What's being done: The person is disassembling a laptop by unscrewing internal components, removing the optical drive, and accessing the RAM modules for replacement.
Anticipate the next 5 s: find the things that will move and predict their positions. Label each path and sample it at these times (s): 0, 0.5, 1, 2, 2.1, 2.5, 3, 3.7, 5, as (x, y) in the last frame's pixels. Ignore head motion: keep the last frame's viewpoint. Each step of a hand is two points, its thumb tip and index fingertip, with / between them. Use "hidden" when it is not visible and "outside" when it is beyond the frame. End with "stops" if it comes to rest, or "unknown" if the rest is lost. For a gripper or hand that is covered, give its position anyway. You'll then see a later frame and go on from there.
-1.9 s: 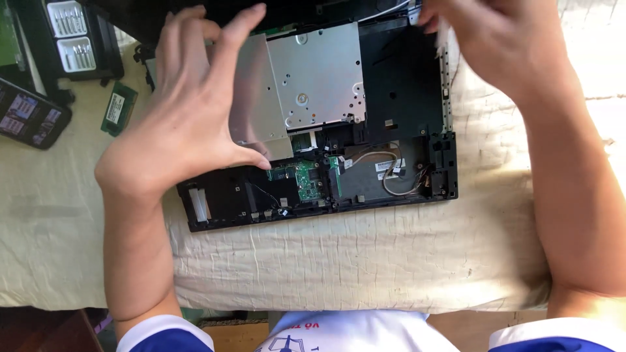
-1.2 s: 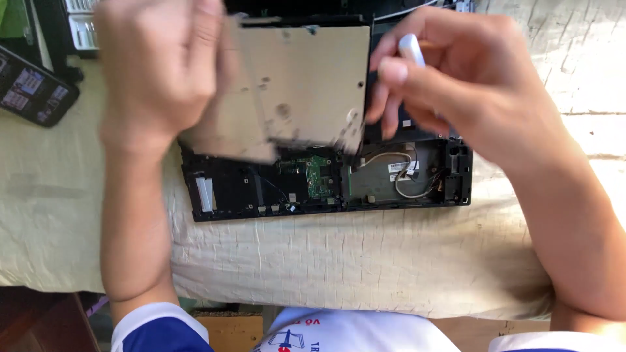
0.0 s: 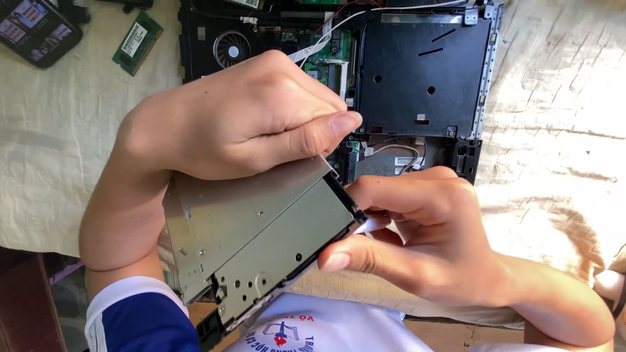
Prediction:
silver optical drive: (256, 240) (260, 231) (257, 254) (271, 271) (270, 269) (259, 264) (283, 269) (280, 261) (301, 98)
white precision screwdriver: (370, 225) hidden hidden (514, 250) (487, 224) (504, 244) (521, 263) (496, 253) (397, 139)
left hand: (347, 125)/(280, 133) (354, 119)/(288, 134) (359, 154)/(299, 156) (351, 151)/(284, 154) (352, 154)/(287, 155) (356, 159)/(291, 156) (347, 136)/(278, 145) (340, 121)/(281, 143) outside/(270, 25)
right hand: (326, 257)/(390, 243) (348, 233)/(365, 275) (358, 220)/(330, 243) (393, 327)/(435, 321) (360, 310)/(397, 284) (347, 263)/(370, 270) (432, 323)/(482, 339) (398, 322)/(419, 338) (335, 122)/(386, 147)

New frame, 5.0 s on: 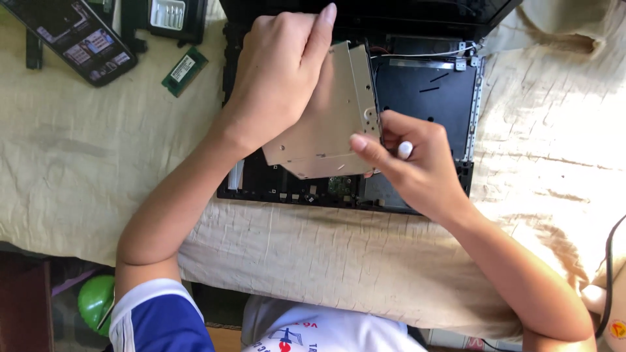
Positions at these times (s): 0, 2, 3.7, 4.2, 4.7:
silver optical drive: (328, 115) hidden (517, 142) stops
white precision screwdriver: (404, 151) hidden hidden (422, 86) (402, 94)
left hand: (329, 6)/(306, 59) (324, 218)/(352, 174) (299, 75)/(261, 64) (284, 56)/(259, 42) (280, 41)/(267, 55)

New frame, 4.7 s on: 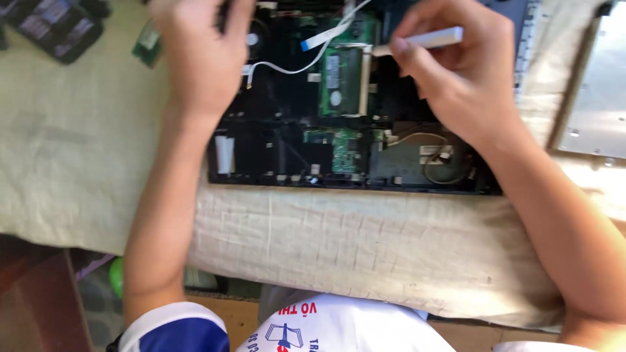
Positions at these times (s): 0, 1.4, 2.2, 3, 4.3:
white precision screwdriver: (419, 42) (398, 45) (403, 45) (403, 60) (391, 74)
wifi card with white label: hidden (280, 59) (264, 42) (260, 39) (264, 36)
left hand: outside/(240, 5) (321, 137)/(318, 99) (320, 132)/(314, 83) (317, 132)/(311, 76) (311, 129)/(312, 78)
right hand: (392, 36)/(401, 42) (364, 40)/(380, 45) (380, 38)/(386, 48) (364, 60)/(377, 55) (358, 70)/(364, 73)

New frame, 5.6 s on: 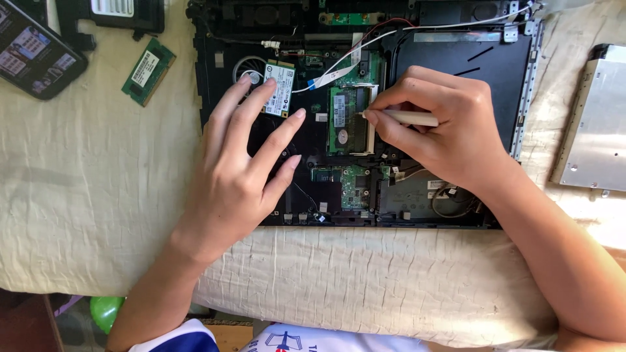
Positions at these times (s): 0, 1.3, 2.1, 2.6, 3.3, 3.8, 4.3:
right hand: (366, 112)/(374, 115) (367, 114)/(372, 117) (368, 118)/(373, 121) (368, 118)/(373, 123) (368, 119)/(373, 124) (364, 124)/(370, 129) (367, 122)/(373, 125)

